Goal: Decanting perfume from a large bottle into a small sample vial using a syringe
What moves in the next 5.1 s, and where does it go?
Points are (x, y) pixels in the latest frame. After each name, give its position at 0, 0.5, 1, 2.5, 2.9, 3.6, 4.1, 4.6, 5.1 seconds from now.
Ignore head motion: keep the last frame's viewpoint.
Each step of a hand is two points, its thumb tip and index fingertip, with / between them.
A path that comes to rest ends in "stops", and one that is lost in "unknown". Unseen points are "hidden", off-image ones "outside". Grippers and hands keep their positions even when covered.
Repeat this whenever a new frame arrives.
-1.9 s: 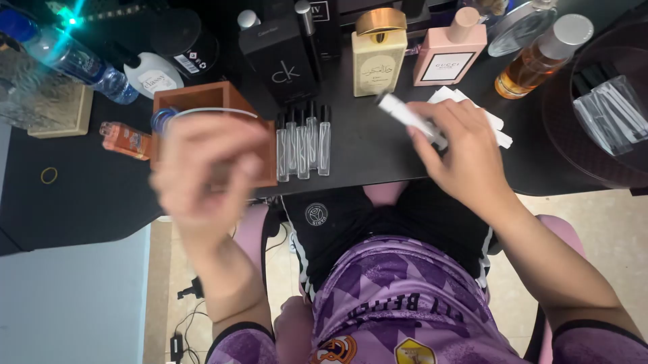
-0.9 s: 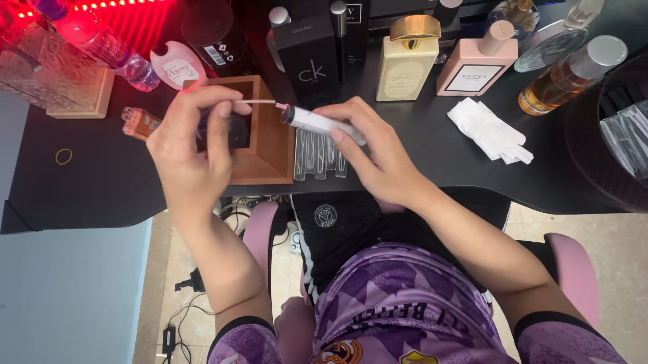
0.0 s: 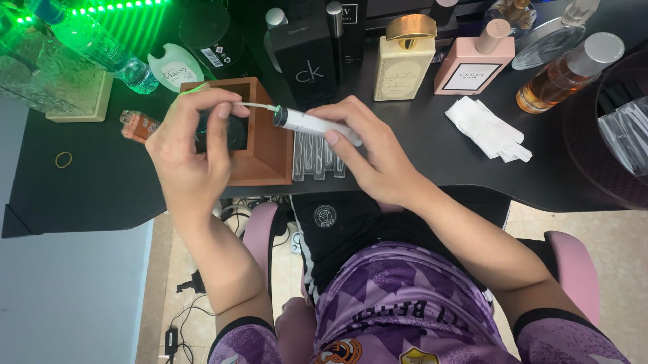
clear plastic syringe with white plunger: (317, 125) (313, 133) (313, 133) (309, 136) (315, 131) (306, 119) (307, 131) (278, 132) (276, 134)
thin flexible plastic tube: (245, 104) (255, 117) (260, 118) (260, 125) (232, 111) (225, 95) (225, 106) stops
left hand: (220, 99)/(234, 101) (242, 110)/(244, 113) (251, 112)/(249, 117) (253, 115)/(253, 124) (248, 122)/(206, 78) (308, 127)/(342, 126) (283, 99)/(319, 125) (293, 106)/(294, 156) (290, 109)/(295, 166)
right hand: (330, 132)/(309, 116) (327, 142)/(308, 122) (328, 142)/(308, 120) (325, 145)/(304, 123) (329, 141)/(309, 118) (319, 129)/(302, 106) (345, 133)/(335, 111) (326, 164)/(327, 171) (331, 162)/(327, 175)

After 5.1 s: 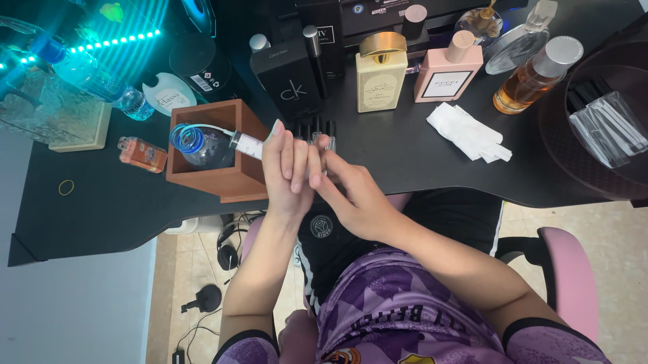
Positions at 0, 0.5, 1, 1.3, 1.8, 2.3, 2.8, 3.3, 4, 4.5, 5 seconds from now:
clear plastic syringe with white plunger: (262, 151) (257, 148) (256, 153) (257, 154) (258, 153) (256, 156) (255, 161) (253, 160) (254, 164) (283, 164) (289, 144)
thin flexible plastic tube: (208, 125) (206, 120) (207, 127) (208, 128) (208, 127) (206, 129) (205, 133) (205, 135) (203, 140) (204, 133) (202, 116)
left hand: (274, 126)/(283, 180) (270, 122)/(278, 172) (272, 124)/(279, 175) (275, 125)/(281, 177) (277, 125)/(282, 175) (275, 127)/(280, 177) (274, 130)/(278, 182) (270, 130)/(276, 181) (268, 135)/(278, 184) (267, 122)/(283, 159) (289, 155)/(300, 110)
right hand: (318, 174)/(315, 186) (315, 179)/(314, 194) (313, 183)/(307, 200) (317, 184)/(309, 200) (322, 184)/(309, 198) (323, 185)/(315, 208) (326, 190)/(322, 216) (330, 191)/(326, 218) (336, 188)/(332, 217) (310, 179)/(309, 161) (311, 153)/(309, 142)

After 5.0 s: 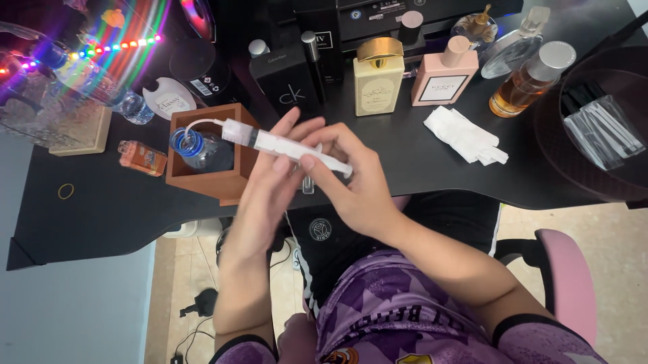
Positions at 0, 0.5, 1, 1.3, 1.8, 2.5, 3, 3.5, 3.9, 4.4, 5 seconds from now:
clear plastic syringe with white plunger: (287, 149) (284, 156) (283, 158) (284, 157) (296, 156) (343, 130) (348, 129) (368, 122) (455, 114) (472, 123) (468, 129)
thin flexible plastic tube: (201, 121) (203, 132) (219, 134) (219, 135) (218, 136) (211, 134) (233, 138) (207, 135) stops
left hand: (286, 160)/(298, 115) (172, 161)/(180, 159) (213, 132)/(221, 128) (208, 130)/(215, 131) (204, 130)/(211, 133) (196, 131)/(202, 130) (225, 133)/(232, 129) (217, 135)/(208, 115) (230, 182)/(145, 142) (300, 258)/(312, 217) (300, 244)/(314, 211)
right hand: (308, 157)/(307, 146) (304, 163)/(302, 159) (306, 164)/(305, 159) (307, 163)/(305, 158) (318, 162)/(317, 158) (358, 139)/(358, 137) (362, 138)/(361, 135) (379, 131)/(379, 124) (461, 121)/(465, 115) (476, 131)/(480, 127) (473, 139)/(474, 134)

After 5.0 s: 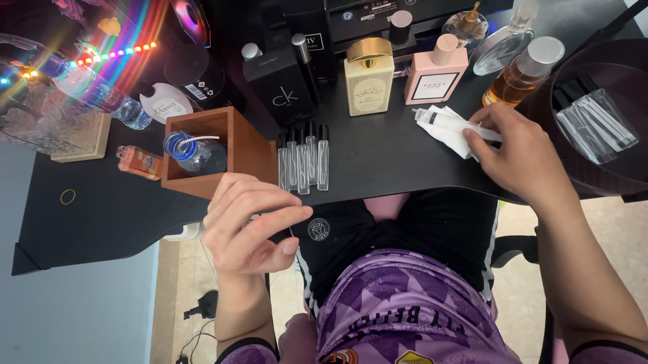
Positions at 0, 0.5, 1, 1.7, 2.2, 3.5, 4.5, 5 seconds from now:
clear plastic syringe with white plunger: (461, 125) (461, 126) (463, 125) (496, 135) stops
small clear glass sample vial: (323, 165) (323, 165) (323, 165) (323, 165) (323, 165) (384, 147) (389, 166) (391, 164)
black spray cap with dip tube: (323, 131) (323, 131) (323, 131) (323, 131) (323, 131) (400, 124) (416, 149) (418, 148)
left hand: (292, 241)/(308, 210) (294, 239)/(308, 210) (291, 238)/(305, 209) (297, 244)/(309, 213) (301, 240)/(316, 210) (378, 156)/(393, 147) (392, 166)/(404, 167) (395, 165)/(407, 165)
right hand: (470, 135)/(471, 130) (467, 138)/(476, 126) (469, 134)/(483, 120) (332, 197)/(327, 136) (323, 202)/(311, 126) (397, 160)/(413, 101) (419, 151)/(423, 148) (419, 148)/(413, 114)

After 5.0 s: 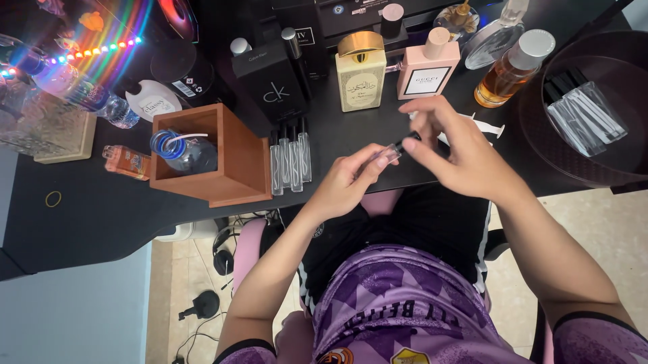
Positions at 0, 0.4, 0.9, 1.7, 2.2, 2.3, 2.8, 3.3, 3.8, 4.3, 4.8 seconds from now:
small clear glass sample vial: (381, 159) (382, 159) (382, 156) (382, 154) (379, 149) (379, 148) (366, 143) (371, 144) (375, 146) stops
black spray cap with dip tube: (408, 142) (411, 139) (417, 131) (464, 100) (470, 92) (469, 93) (443, 118) (429, 134) (431, 143) stops
left hand: (385, 159)/(397, 159) (384, 161)/(395, 160) (383, 159)/(397, 159) (381, 157)/(395, 160) (378, 153)/(391, 161) (374, 150)/(388, 158) (367, 147)/(372, 135) (373, 149)/(376, 134) (378, 153)/(382, 134) stops
right hand: (408, 141)/(402, 107) (408, 141)/(397, 123) (414, 135)/(401, 119) (461, 102)/(445, 103) (471, 94)/(452, 92) (466, 96)/(449, 92) (440, 121)/(439, 114) (426, 141)/(421, 132) (427, 150)/(425, 140) stops

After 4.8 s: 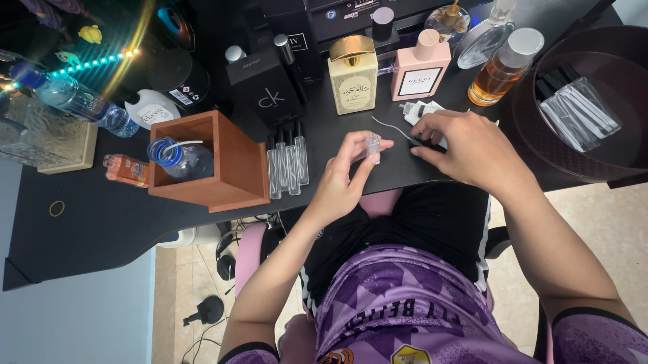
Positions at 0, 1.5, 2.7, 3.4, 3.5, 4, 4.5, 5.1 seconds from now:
clear plastic syringe with white plunger: (420, 110) (420, 110) (460, 111) (461, 134) (461, 135) (457, 122) (385, 110) (379, 114)
black spray cap with dip tube: (423, 145) (408, 154) stops
left hand: (377, 157)/(378, 139) (374, 155)/(374, 134) (379, 159)/(378, 143) (376, 156)/(386, 135) (377, 157)/(387, 135) (380, 160)/(391, 137) (379, 161)/(386, 148) (376, 160)/(384, 143)
right hand: (423, 154)/(420, 139) (498, 102)/(503, 97) (452, 117)/(481, 100) (456, 141)/(477, 120) (457, 142)/(478, 123) (442, 128)/(494, 86) (380, 110)/(359, 91) (385, 69)/(377, 133)

